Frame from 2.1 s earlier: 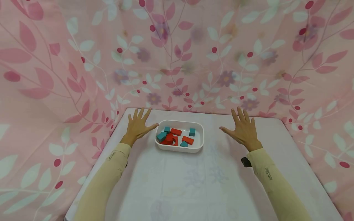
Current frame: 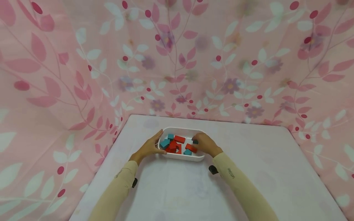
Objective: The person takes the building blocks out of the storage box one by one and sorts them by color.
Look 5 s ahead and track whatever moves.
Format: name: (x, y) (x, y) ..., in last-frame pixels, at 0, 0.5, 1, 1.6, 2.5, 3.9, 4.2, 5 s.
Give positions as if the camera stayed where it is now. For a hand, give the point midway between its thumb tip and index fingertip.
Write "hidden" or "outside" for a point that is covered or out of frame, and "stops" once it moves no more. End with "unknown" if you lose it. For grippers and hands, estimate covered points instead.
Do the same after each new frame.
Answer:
flat red rectangular block: (191, 148) (190, 147) (192, 144) (212, 134) (217, 145) stops
red arch block: (179, 149) (179, 149) (179, 149) (179, 149) (179, 149) (179, 149) (179, 148) (186, 145)
right hand: (190, 145) (188, 150) (191, 147) (211, 136) (217, 146) (176, 148) (177, 149) (181, 146)

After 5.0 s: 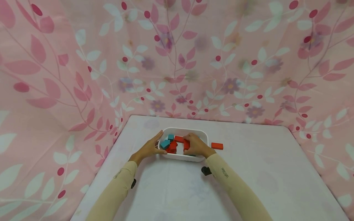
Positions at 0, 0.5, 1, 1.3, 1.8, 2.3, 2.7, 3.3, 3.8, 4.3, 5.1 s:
red arch block: (186, 145) (189, 142) (210, 137) (222, 140) (228, 145) stops
right hand: (181, 146) (186, 142) (207, 138) (220, 141) (226, 146) (224, 147) (224, 147) (207, 137) (180, 147) (172, 147) (178, 146)

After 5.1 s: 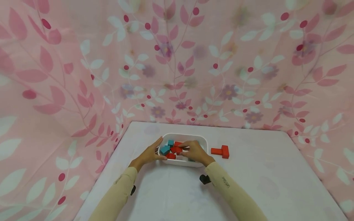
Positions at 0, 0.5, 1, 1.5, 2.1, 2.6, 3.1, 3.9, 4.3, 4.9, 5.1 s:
red cube block: (179, 150) (198, 143) (220, 143) (232, 147) (231, 151) stops
right hand: (178, 151) (197, 144) (220, 143) (233, 147) (231, 152) (230, 152) (222, 140) (189, 141) (184, 143) (182, 145) (181, 145)

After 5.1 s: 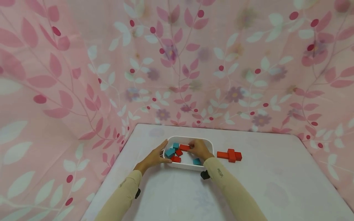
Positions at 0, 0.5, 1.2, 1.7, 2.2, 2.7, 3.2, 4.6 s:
flat red rectangular block: (185, 147) (185, 148) (186, 148) (197, 140) (222, 142) (241, 150) (250, 156) (247, 158)
right hand: (186, 148) (186, 149) (188, 147) (200, 140) (227, 142) (246, 151) (256, 156) (247, 155)

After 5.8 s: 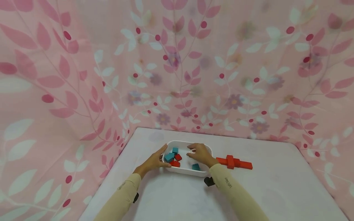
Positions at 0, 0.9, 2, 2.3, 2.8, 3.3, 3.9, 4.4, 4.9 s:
small red wedge block: (178, 157) (178, 157) (181, 157) (190, 151) (210, 148) (236, 152) (255, 160) (256, 166) (255, 166)
right hand: (186, 152) (177, 158) (179, 156) (188, 152) (209, 149) (237, 153) (256, 162) (258, 167) (255, 166)

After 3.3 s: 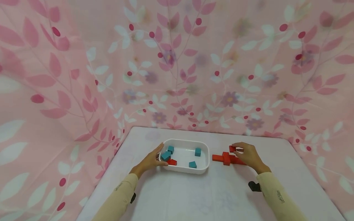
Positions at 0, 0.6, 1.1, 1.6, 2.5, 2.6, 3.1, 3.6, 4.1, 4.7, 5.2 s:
small red wedge block: (232, 149) (250, 157) (251, 162) (250, 162) (250, 162) (250, 162) (250, 162) (250, 162) (250, 162) (250, 162) hidden
small red notched block: (173, 162) (173, 162) (173, 162) (173, 162) (173, 162) (173, 162) (173, 162) (173, 162) (174, 161) (186, 151) (216, 149)
right hand: (232, 150) (251, 158) (253, 163) (251, 162) (195, 147) (189, 149) (172, 159) (170, 162) (171, 162) (184, 152) (214, 149)

